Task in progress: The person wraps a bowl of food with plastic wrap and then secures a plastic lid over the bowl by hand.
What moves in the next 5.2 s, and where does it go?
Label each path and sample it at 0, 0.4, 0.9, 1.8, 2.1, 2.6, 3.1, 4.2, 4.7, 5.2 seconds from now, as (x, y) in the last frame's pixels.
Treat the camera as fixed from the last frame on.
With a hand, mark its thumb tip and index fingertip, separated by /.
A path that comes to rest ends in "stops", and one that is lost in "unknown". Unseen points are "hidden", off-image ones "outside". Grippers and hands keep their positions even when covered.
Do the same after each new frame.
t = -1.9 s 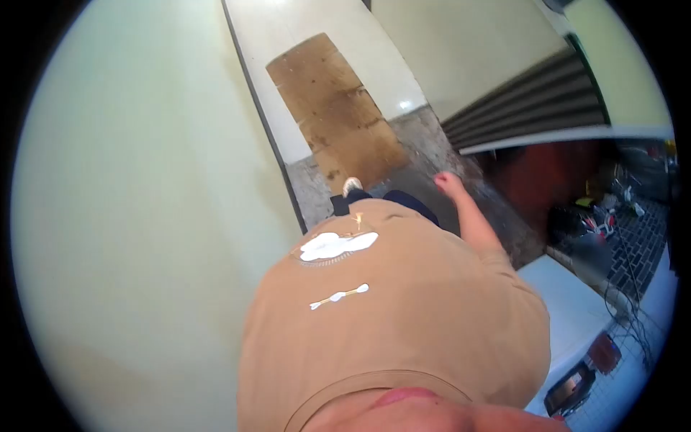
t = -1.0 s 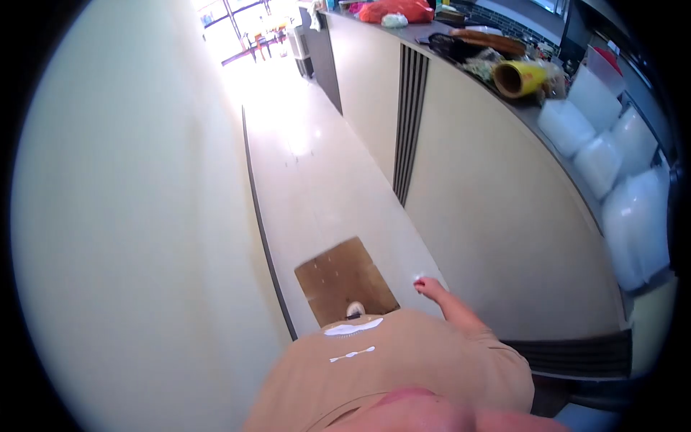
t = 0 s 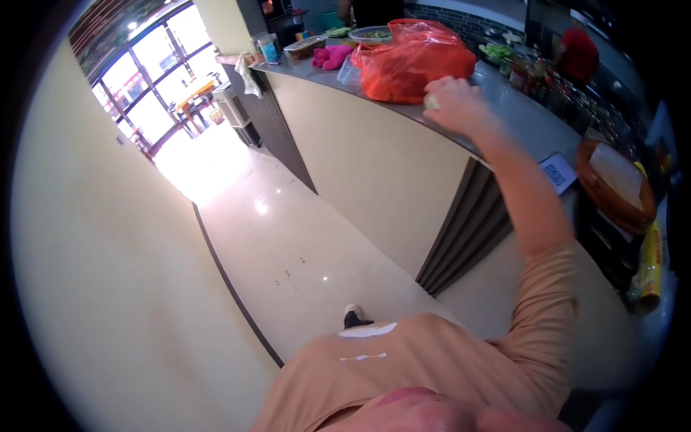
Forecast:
yellow roll of plastic wrap: (650, 254) (650, 254) (650, 254) (650, 254) (650, 254) (650, 254) (652, 283) hidden (463, 29) (435, 55)
red plastic bag: (412, 65) (412, 65) (408, 78) (430, 78) (470, 91) (496, 99) (491, 91) (460, 62) stops
small clear bag of food: (436, 103) (513, 131) (539, 168) (539, 168) (539, 168) (539, 168) (539, 168) hidden hidden hidden
clear rectangular plastic lid: (351, 71) (351, 71) (351, 71) (351, 71) (351, 71) (351, 71) (351, 71) (380, 90) (300, 48) (306, 46)
left hand: (294, 367)/(296, 368) (262, 230)/(263, 231) (343, 87)/(349, 67) (383, 81)/(424, 59) (421, 99)/(459, 72) (450, 112)/(484, 82) (460, 120)/(480, 83) (362, 111)/(371, 95) (281, 60)/(286, 51) (283, 55)/(295, 43)
right hand: (430, 115)/(435, 91) (481, 118)/(496, 98) (410, 45)/(415, 22) (467, 13)/(478, 16) (503, 23)/(511, 27) (662, 174)/(668, 178) (654, 315)/(658, 307) unknown

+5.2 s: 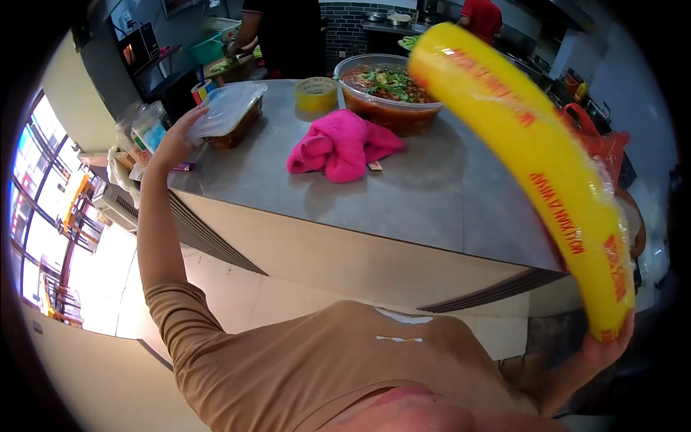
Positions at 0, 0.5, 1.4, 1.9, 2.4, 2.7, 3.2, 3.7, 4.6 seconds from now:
yellow roll of plastic wrap: (540, 151) (508, 139) (420, 192) (421, 187) (423, 187) (419, 188) (425, 188) (428, 186) (446, 192)
pink cloth: (342, 145) (360, 144) (262, 143) stops
left hand: (188, 142)/(206, 109) (349, 162)/(357, 123) (357, 195)/(376, 150) (358, 181)/(370, 147) (361, 175)/(361, 147) (405, 160)/(418, 135) (463, 117)/(456, 117) (483, 105)/(477, 103) (468, 132)/(464, 130)
right hand: (628, 321)/(625, 295) (621, 286)/(615, 261) (540, 216)/(537, 207) (471, 190)/(471, 149) (485, 210)/(481, 194) (482, 191)/(482, 175) (477, 195)/(485, 150) (462, 193)/(474, 172) (531, 109)/(538, 108)

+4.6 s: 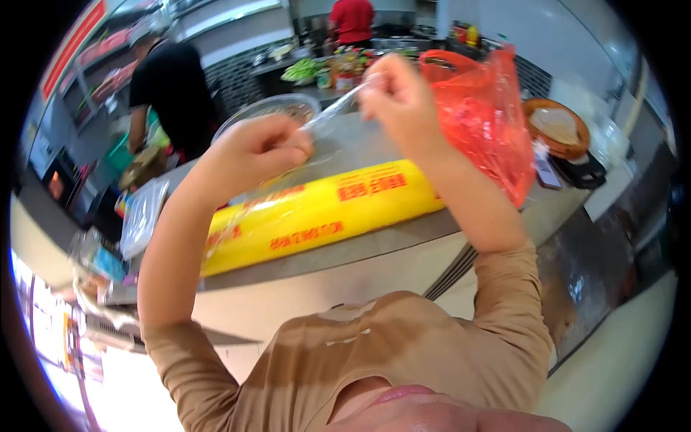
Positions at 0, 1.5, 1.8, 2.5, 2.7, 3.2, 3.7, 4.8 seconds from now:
yellow roll of plastic wrap: (318, 214) (296, 224) (279, 223) (300, 226) (302, 219) (277, 234) (267, 247) (300, 230)
left hand: (301, 155)/(298, 154) (204, 225)/(203, 223) (181, 221)/(183, 213) (226, 247)/(202, 227) (213, 225)/(209, 217) (136, 198)/(136, 192) (100, 200)/(102, 193) (93, 152)/(98, 145)
right hand: (364, 91)/(369, 85) (411, 65)/(409, 53) (418, 48)/(415, 43) (420, 53)/(427, 48) (420, 51)/(426, 47) (439, 36)/(452, 35) (442, 5)/outside outside

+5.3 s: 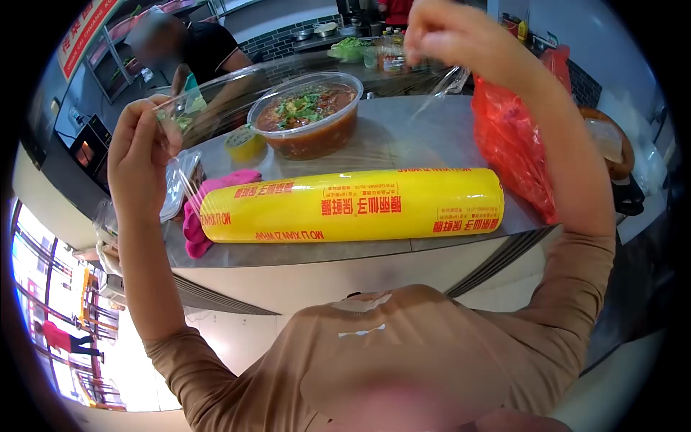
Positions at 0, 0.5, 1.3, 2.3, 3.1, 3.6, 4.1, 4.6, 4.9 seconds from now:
yellow roll of plastic wrap: (352, 206) (357, 217) (407, 228) (403, 237) (386, 234) (379, 229) (378, 227) (353, 231) (362, 226)
left hand: (142, 111)/(159, 104) (231, 114)/(254, 93) (280, 172)/(298, 176) (318, 172)/(336, 187) (320, 187)/(336, 199) (321, 188)/(338, 197) (326, 186)/(342, 195) (324, 188)/(340, 194) (325, 185)/(341, 189)
right hand: (414, 57)/(426, 42) (375, 64)/(375, 48) (430, 141)/(418, 136) (470, 254)/(479, 233) (489, 254)/(497, 237) (507, 254)/(511, 241) (504, 253)/(511, 239) (520, 279)/(522, 270) (537, 302)/(535, 293)

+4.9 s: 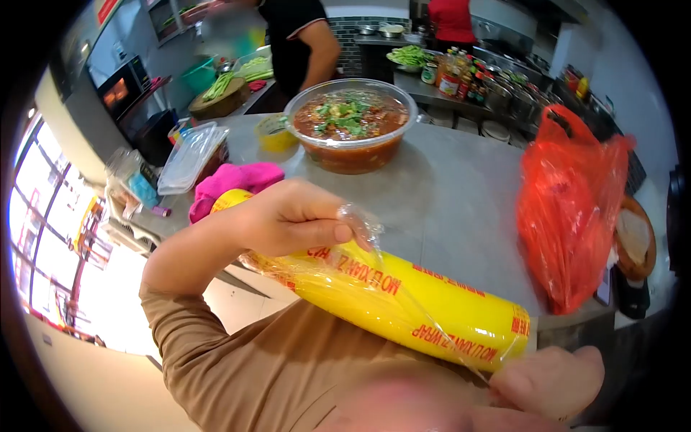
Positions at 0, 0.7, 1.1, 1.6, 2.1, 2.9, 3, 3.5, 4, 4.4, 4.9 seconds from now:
yellow roll of plastic wrap: (373, 292) (463, 271) (432, 309) (436, 346) (429, 338) (406, 332) (403, 328) (395, 303) (348, 285) (334, 271) (335, 243)
left hand: (346, 237)/(363, 244) (277, 101)/(299, 114) (293, 181)/(299, 190) (326, 220)/(331, 236) (340, 230)/(339, 246) (333, 251)/(336, 264) (335, 242)/(336, 260) (277, 103)/(284, 115) (200, 62)/(222, 60) outside outside
right hand: (510, 407)/(512, 399) (567, 205)/(562, 210) (499, 280)/(497, 287) (500, 357)/(499, 351) (511, 390)/(497, 368) (499, 423)/(474, 416) (496, 413)/(477, 405) (571, 282)/(563, 281) (593, 147)/(582, 143) (611, 75)/(597, 63) (535, 43)/(535, 47)

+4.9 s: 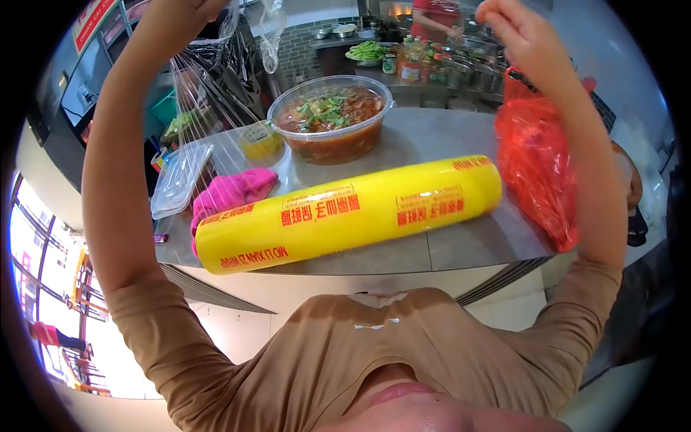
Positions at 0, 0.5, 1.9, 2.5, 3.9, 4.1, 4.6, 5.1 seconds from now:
yellow roll of plastic wrap: (351, 214) (330, 180) (352, 219) (351, 222) (349, 217) (353, 224) (352, 225) (347, 209)
left hand: outside (238, 3)/(225, 8) (165, 16)/(139, 7) unknown
right hand: (489, 14)/(489, 17) (447, 1)/(444, 10) outside unknown

